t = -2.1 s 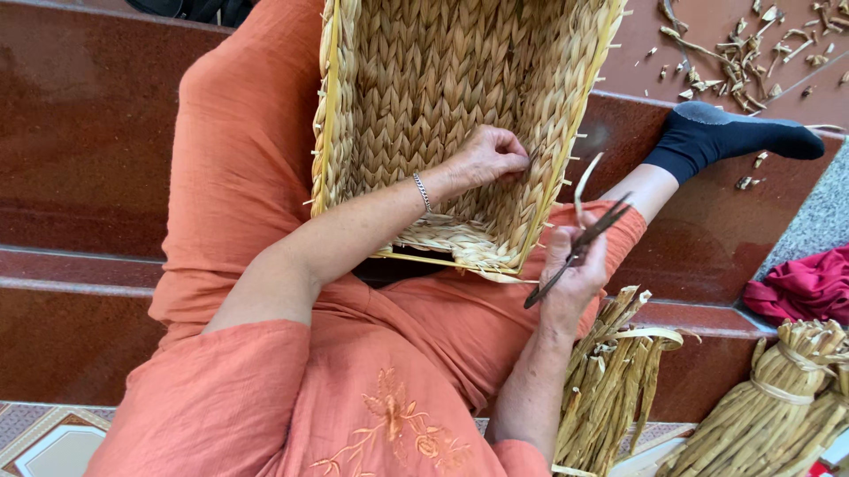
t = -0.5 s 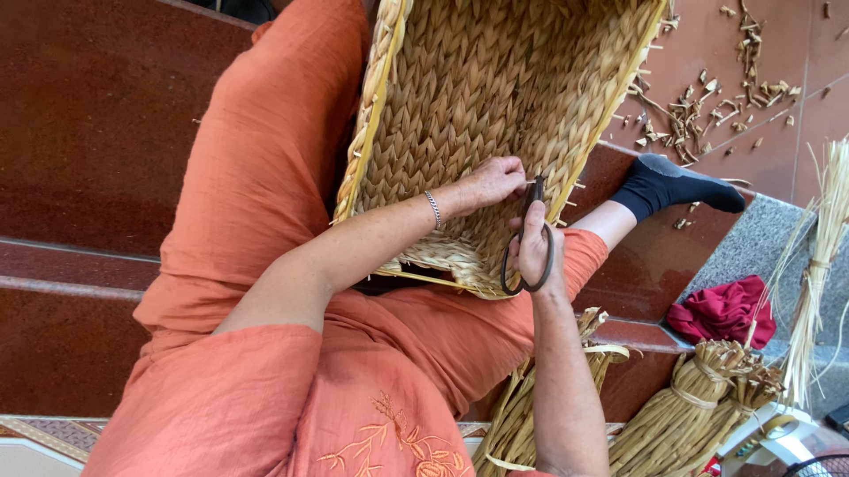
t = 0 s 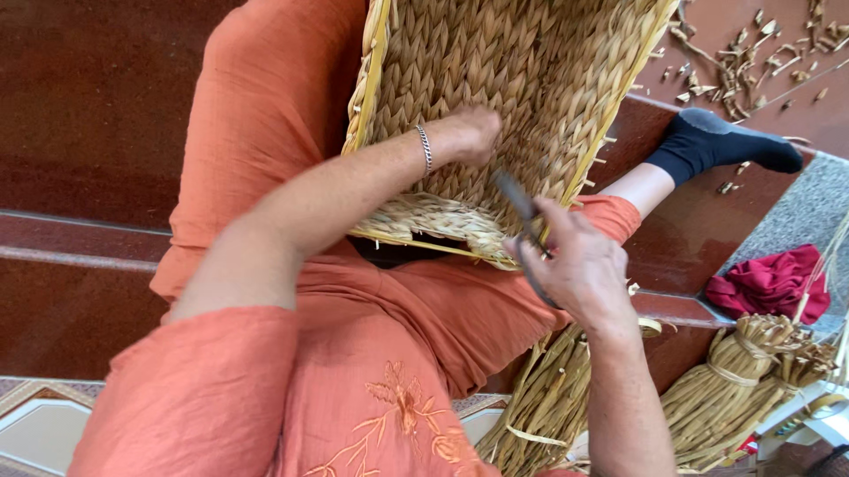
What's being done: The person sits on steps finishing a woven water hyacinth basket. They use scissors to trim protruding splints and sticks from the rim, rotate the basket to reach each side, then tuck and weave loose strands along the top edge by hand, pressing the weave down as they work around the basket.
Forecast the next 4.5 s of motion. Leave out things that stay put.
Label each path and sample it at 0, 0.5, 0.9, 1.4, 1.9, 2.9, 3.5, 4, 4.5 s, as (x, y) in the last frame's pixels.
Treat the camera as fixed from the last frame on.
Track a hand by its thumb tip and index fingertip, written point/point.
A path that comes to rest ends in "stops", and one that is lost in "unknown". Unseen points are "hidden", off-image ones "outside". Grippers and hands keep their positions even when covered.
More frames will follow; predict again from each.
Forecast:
dark metal scissors: (528, 232) (477, 241) (464, 238) (459, 233) (456, 231) (479, 231) (470, 227) (462, 231) (484, 229)
left hand: (495, 139)/(496, 139) (436, 201)/(438, 192) (436, 200)/(440, 190) (436, 199)/(441, 190) (445, 187)/(447, 178) (453, 192)/(450, 188) (451, 194)/(447, 191) (458, 187)/(454, 183) (486, 115)/(494, 112)
right hand: (512, 245)/(540, 204) (458, 263)/(485, 228) (445, 256)/(466, 228) (448, 246)/(464, 234) (448, 242)/(467, 226) (457, 252)/(497, 231) (450, 250)/(486, 228) (447, 241)/(482, 239) (464, 237)/(487, 214)

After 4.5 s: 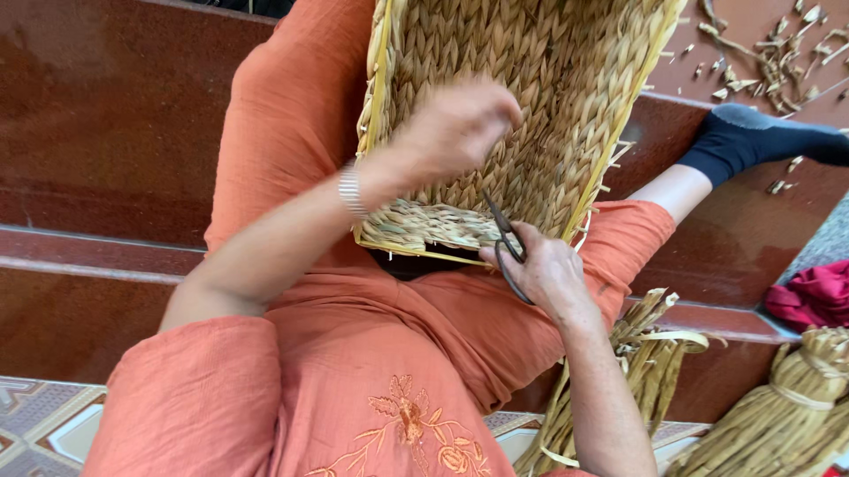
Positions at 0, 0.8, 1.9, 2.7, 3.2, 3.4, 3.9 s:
dark metal scissors: (507, 241) (404, 148) (387, 140) (388, 126) stops
left hand: (502, 126)/(509, 122) (385, 86)/(392, 26) (377, 89)/(385, 32) (374, 91)/(384, 37) stops
right hand: (486, 250)/(511, 226) (397, 168)/(411, 134) (362, 142)/(400, 100) (365, 137)/(405, 85) (374, 127)/(396, 92) (373, 124)/(392, 95) (372, 118)/(391, 86)

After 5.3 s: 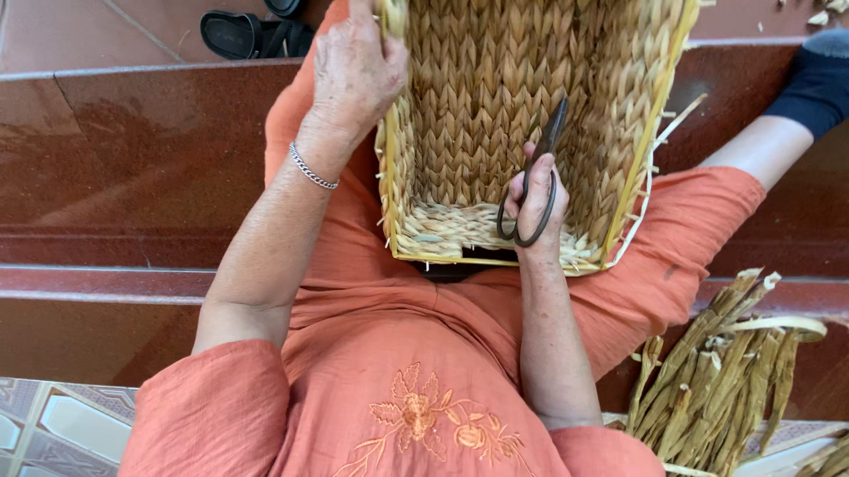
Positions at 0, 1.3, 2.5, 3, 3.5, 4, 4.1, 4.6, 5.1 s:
woven water hyacinth basket: (517, 119) (520, 51) (472, 56) (596, 71) (596, 175) (572, 162) (585, 174) (512, 134) (499, 178)
dark metal scissors: (537, 172) (564, 177) (774, 200) (768, 194) hidden hidden hidden (806, 241) (806, 241)
left hand: (387, 32)/(369, 11) (406, 66)/outside (646, 5)/outside (711, 32)/outside (690, 187)/(770, 141) (340, 238)/(320, 183) (390, 273)/(383, 212) (330, 100)/(318, 59) (319, 96)/(303, 63)
right hand: (549, 156)/(524, 147) (580, 161)/(554, 138) (775, 173)/(811, 175) (768, 158)/(761, 163) outside (804, 208)/(826, 178) (814, 206)/(843, 170) (660, 262)/(687, 238) (747, 265)/(815, 255)

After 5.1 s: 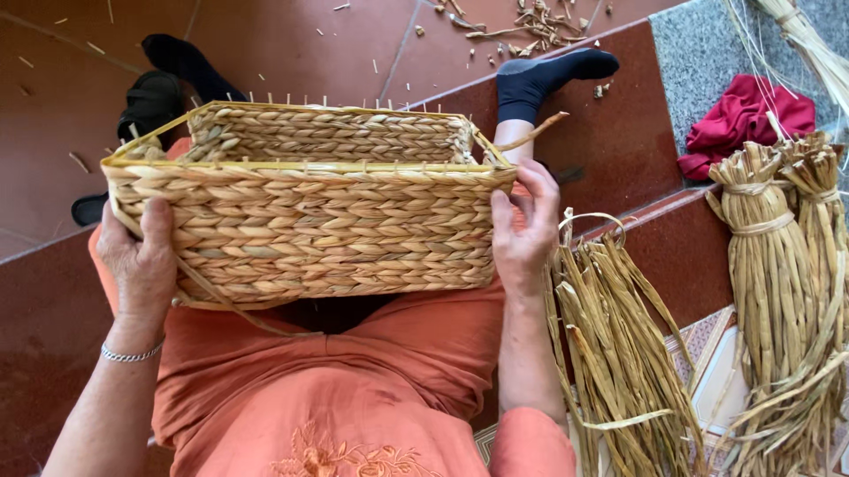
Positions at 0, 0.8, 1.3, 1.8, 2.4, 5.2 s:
woven water hyacinth basket: (312, 205) (305, 203) (299, 198) (303, 202) (301, 196) (339, 239)
left hand: (160, 199)/(147, 187) (433, 215)/(467, 187) (447, 190)/(471, 168) (422, 194)/(455, 161) (418, 175)/(430, 155) unknown
right hand: (498, 196)/(521, 171) (486, 200)/(493, 183) (482, 195)/(478, 176) (481, 198)/(472, 175) (461, 188)/(462, 168) (458, 226)/(443, 198)

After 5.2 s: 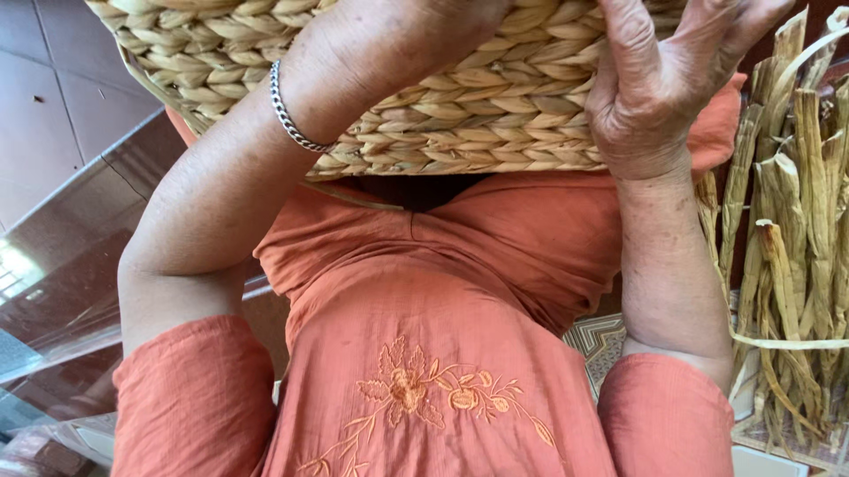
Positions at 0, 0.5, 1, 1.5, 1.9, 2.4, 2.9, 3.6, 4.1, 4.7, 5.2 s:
woven water hyacinth basket: (424, 80) (426, 78) (389, 54) (387, 13) (386, 2) (387, 5) outside outside outside outside outside
right hand: (624, 40)/outside (619, 52)/(607, 3) (612, 3)/outside (545, 25)/outside (537, 13)/outside outside outside outside outside outside outside

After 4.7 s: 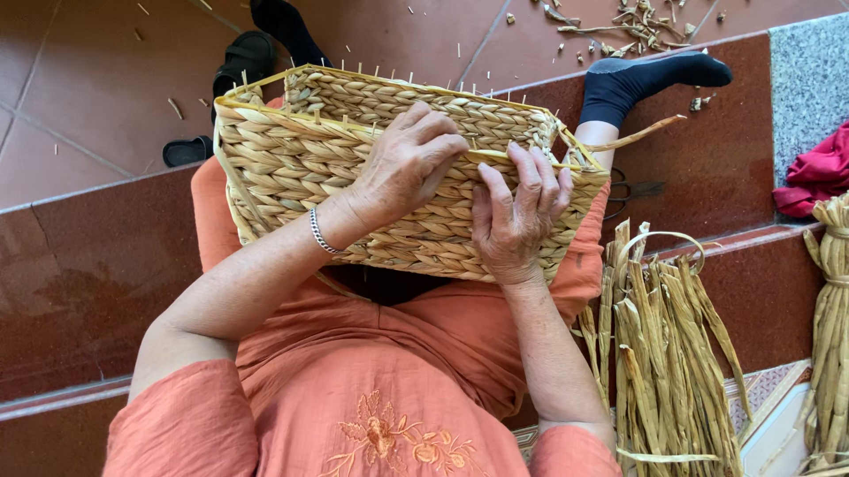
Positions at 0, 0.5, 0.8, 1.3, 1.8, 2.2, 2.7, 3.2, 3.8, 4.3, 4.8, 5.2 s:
woven water hyacinth basket: (405, 175) (404, 175) (402, 177) (406, 174) (402, 174) (404, 168) (395, 174) (392, 190) (404, 180) (410, 173) stops
left hand: (453, 157)/(463, 145) (459, 156)/(466, 145) (465, 160)/(466, 143) (451, 152)/(458, 134) (396, 131)/(403, 114) (381, 140)/(404, 116) (367, 168)/(393, 135) (355, 160)/(379, 124) (387, 132)/(402, 129) (399, 139)/(408, 120) (374, 81)/(383, 69) (338, 97)/(340, 84)
right hand: (478, 185)/(484, 164) (476, 185)/(485, 166) (476, 185)/(486, 167) (479, 184)/(469, 156) (483, 176)/(479, 152) (420, 163)/(410, 132) (415, 170)/(402, 139) (410, 173)/(394, 142) (414, 165)/(413, 146) (412, 155)/(414, 137) (417, 160)/(391, 127) (413, 151)/(389, 121)

